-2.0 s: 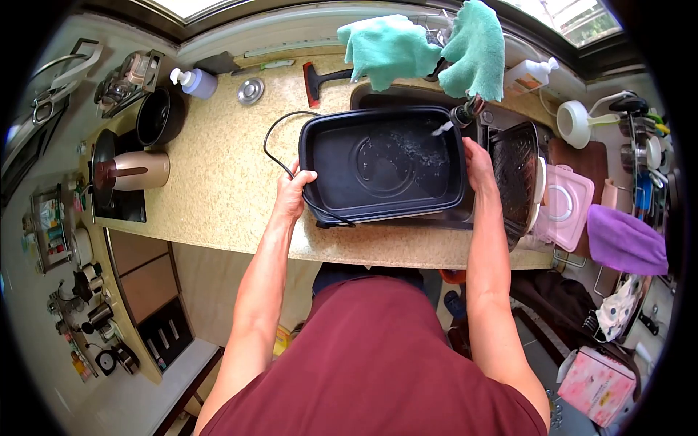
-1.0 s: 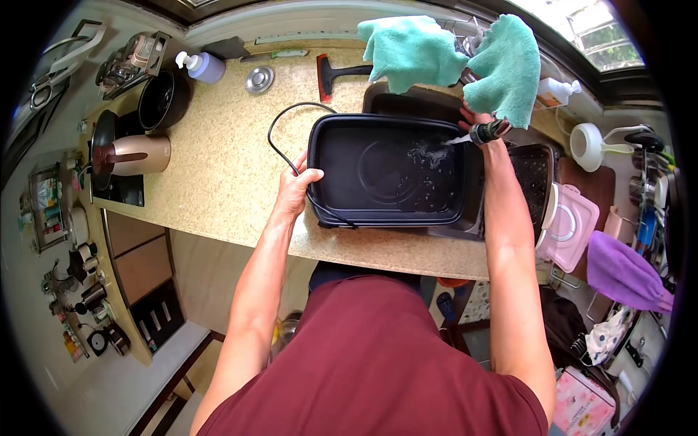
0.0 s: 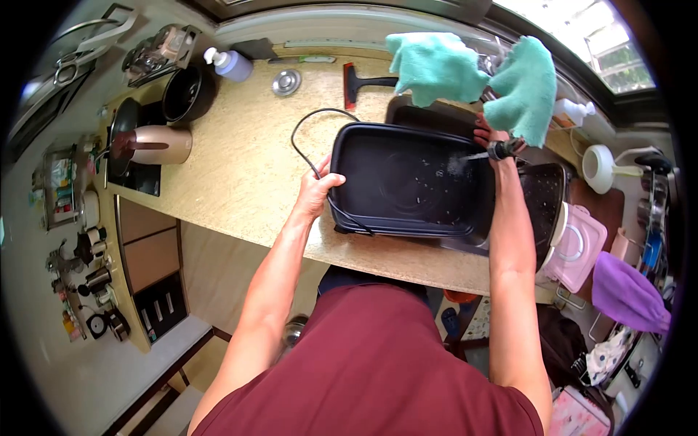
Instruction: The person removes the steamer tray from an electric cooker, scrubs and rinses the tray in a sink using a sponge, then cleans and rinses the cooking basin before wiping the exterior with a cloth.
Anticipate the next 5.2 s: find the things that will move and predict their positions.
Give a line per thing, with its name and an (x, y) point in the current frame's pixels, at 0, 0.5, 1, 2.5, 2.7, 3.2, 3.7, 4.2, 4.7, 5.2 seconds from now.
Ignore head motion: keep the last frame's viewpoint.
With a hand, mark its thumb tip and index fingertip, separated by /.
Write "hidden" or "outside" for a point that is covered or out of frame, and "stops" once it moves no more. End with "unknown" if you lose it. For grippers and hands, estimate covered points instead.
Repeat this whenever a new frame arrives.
black rectangular electric cooker: (412, 180) (407, 181) (351, 187) (290, 168) (291, 171) (279, 173) (259, 173) (261, 173) (269, 172) (271, 171)
tan loofah sponge: hidden hidden hidden (439, 213) (441, 208) (300, 161) (281, 156) (235, 158) (228, 168) (228, 182)
left hand: (341, 178)/(335, 153) (339, 179)/(336, 153) (275, 180)/(281, 159) (223, 177)/(217, 170) (222, 182)/(215, 175) (213, 183)/(216, 171) (213, 184)/(222, 167) (214, 184)/(221, 167) stops
right hand: (486, 117)/(480, 114) (489, 175)/(478, 171) (452, 193)/(441, 181) (446, 212)/(447, 205) (443, 205)/(445, 199) (306, 160)/(312, 136) (282, 150)/(282, 143) (237, 158)/(239, 152) (231, 169)/(230, 158) (230, 177)/(230, 166)

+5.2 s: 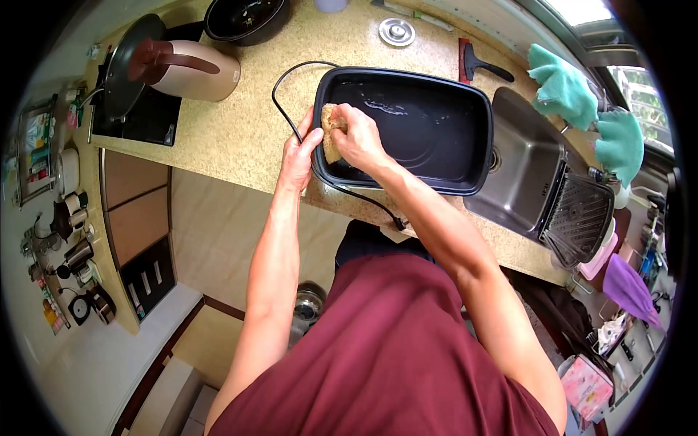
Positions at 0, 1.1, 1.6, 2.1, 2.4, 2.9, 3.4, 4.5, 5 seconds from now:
tan loofah sponge: (330, 132) (344, 157) (429, 153) (401, 104) (348, 100) (334, 130) (363, 167) (331, 163) (338, 114)
right hand: (337, 125)/(337, 111) (357, 162)/(350, 158) (442, 161)/(433, 153) (413, 116)/(407, 99) (360, 107)/(354, 95) (333, 142)/(340, 116) (366, 166)/(367, 164) (336, 162)/(325, 156) (344, 110)/(346, 94)

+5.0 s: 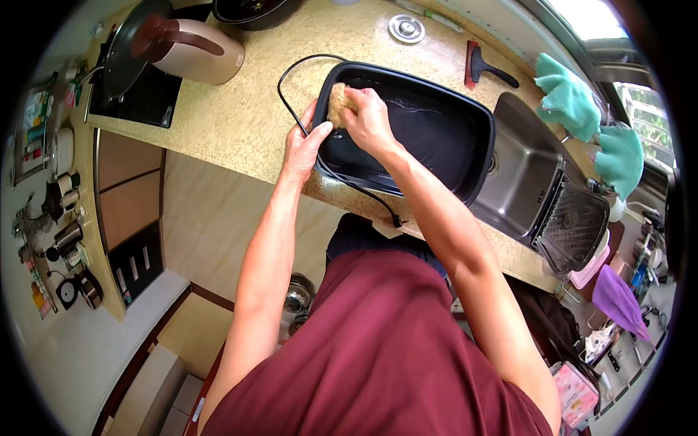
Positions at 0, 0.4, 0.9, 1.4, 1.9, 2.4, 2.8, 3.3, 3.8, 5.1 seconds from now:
black rectangular electric cooker: (405, 132) (406, 132) (404, 130) (393, 133) (387, 135) (396, 133) (396, 132) (397, 130) (397, 132) (397, 136)
tan loofah sponge: (339, 105) (364, 89) (429, 110) (388, 94) (458, 122) (458, 157) (436, 180) (362, 162) (453, 166) (359, 134)
right hand: (346, 101)/(349, 84) (382, 86)/(379, 85) (434, 108)/(437, 102) (404, 110)/(384, 92) (459, 131)/(462, 127) (457, 155)/(462, 154) (436, 178)/(439, 177) (367, 164)/(363, 166) (457, 171)/(459, 173) (376, 149)/(361, 145)

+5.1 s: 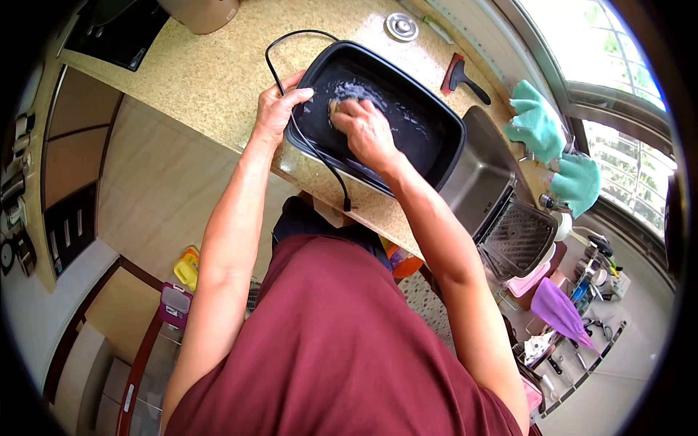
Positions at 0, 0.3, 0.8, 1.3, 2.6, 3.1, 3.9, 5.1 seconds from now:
tan loofah sponge: (337, 110) (384, 98) (385, 113) (372, 128) (433, 131) (405, 177) (312, 123) (437, 119)
right hand: (350, 127)/(336, 121) (389, 114)/(382, 107) (390, 132)/(378, 123) (376, 144)/(365, 135) (432, 135)/(435, 134) (410, 179)/(407, 179) (311, 115)/(313, 110) (427, 133)/(429, 131)

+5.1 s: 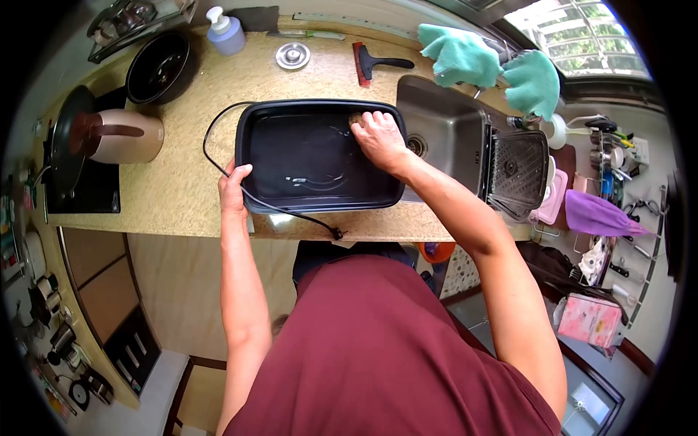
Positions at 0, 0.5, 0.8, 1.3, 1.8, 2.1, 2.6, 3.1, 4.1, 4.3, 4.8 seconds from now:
black rectangular electric cooker: (321, 156) (321, 156) (315, 153) (315, 153) (314, 156) (328, 149) (374, 153) (426, 160) (446, 165) (437, 168) (433, 164)
tan loofah sponge: (357, 121) (332, 171) (334, 143) (399, 139) (433, 182) (428, 171) stops
left hand: (246, 166)/(250, 154) (246, 166)/(250, 156) (243, 165)/(249, 159) (244, 164)/(251, 160) (245, 163)/(251, 161) (243, 159)/(249, 156) (291, 156)/(291, 143) (356, 160)/(353, 147) (383, 162)/(380, 150) (377, 164)/(373, 152) (373, 159)/(367, 147)
right hand: (361, 136)/(362, 133) (351, 173)/(351, 172) (364, 145)/(359, 136) (450, 137)/(433, 124) (444, 165)/(444, 157) (412, 148)/(398, 138) (450, 156)/(433, 146) (487, 171)/(473, 157) (500, 176)/(487, 164) (489, 175)/(475, 165) (486, 171)/(470, 160)

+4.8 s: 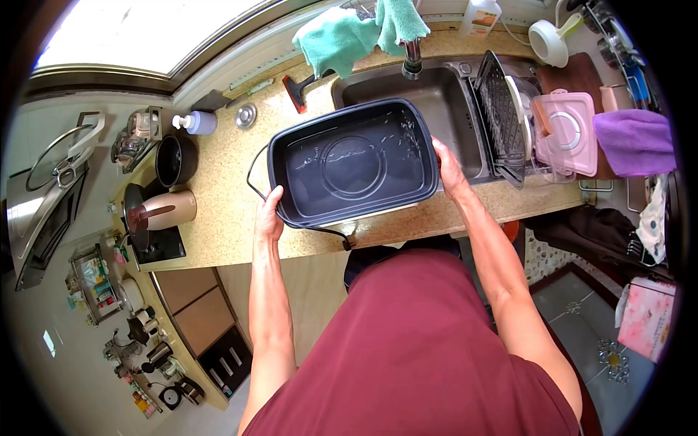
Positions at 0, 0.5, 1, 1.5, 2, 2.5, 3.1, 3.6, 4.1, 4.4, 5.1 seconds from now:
black rectangular electric cooker: (353, 163) (354, 173) (354, 173) (358, 160) (371, 148) (359, 164) (352, 153) (362, 141) (371, 135) (380, 132) (382, 132)
left hand: (280, 187)/(285, 175) (273, 178)/(280, 171) (270, 150)/(274, 160) (296, 93)/(276, 111) (293, 81)/(282, 107) (273, 112)/(268, 142) (287, 191)/(293, 185) (308, 176)/(309, 163) (315, 169)/(318, 156) (325, 163)/(327, 150) (326, 163)/(330, 153)
right hand: (436, 140)/(420, 135) (435, 157)/(416, 160) (432, 163)/(407, 169) (423, 162)/(397, 173) (444, 152)/(413, 163) (436, 149)/(410, 163) (428, 106)/(415, 115) (413, 44)/(407, 50) (404, 66)/(405, 71) (407, 79)/(405, 83) (378, 90)/(375, 94)

